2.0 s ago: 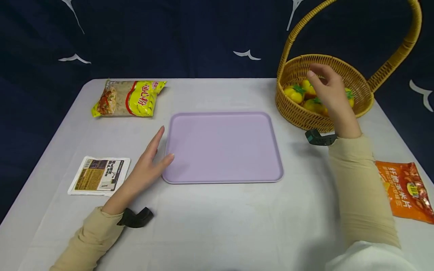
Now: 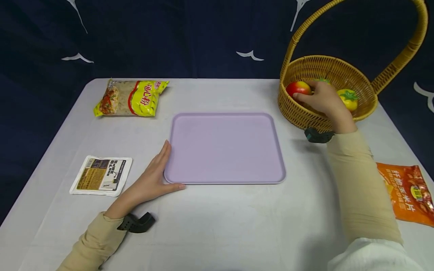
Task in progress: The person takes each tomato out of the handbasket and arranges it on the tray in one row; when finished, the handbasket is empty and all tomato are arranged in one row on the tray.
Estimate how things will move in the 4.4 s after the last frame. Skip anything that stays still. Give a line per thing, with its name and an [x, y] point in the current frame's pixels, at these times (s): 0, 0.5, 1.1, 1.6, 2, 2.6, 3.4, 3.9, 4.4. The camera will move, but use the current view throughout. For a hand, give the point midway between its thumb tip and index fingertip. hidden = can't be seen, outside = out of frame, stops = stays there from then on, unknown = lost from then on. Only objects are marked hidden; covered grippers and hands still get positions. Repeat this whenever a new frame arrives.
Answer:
yellow-red tomato: [298, 91] [302, 68] [214, 96] [186, 116] [183, 119] stops
right hand: [304, 88] [307, 64] [218, 95] [189, 117] [185, 121] [184, 121] [205, 103] [285, 71] [340, 85]

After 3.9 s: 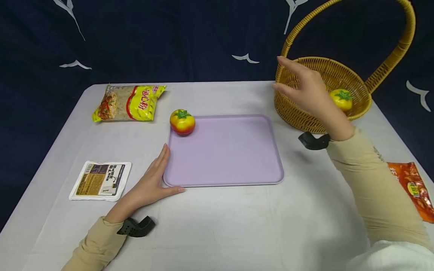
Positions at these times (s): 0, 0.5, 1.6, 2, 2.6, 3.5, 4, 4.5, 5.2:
yellow-red tomato: [316, 109] [316, 109] [315, 108] [317, 105] [303, 77] [217, 109] [210, 119] stops
right hand: [280, 72] [333, 85] [318, 104] [321, 97] [308, 70] [220, 107] [211, 117] [209, 118] [225, 104]

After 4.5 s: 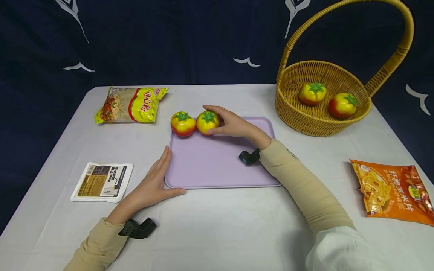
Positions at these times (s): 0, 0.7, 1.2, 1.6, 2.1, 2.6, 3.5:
right hand: [210, 120] [227, 106] [293, 69] [325, 59] [324, 70] [317, 83] [311, 87]

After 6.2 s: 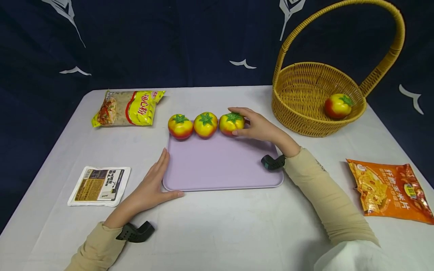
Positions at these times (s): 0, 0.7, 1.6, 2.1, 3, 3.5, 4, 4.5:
yellow-red tomato: [338, 106] [338, 106] [338, 106] [336, 104] [326, 99] [307, 87] [264, 118] hidden
right hand: [236, 121] [320, 74] [343, 90] [335, 92] [326, 89] [307, 78] [262, 112] unknown

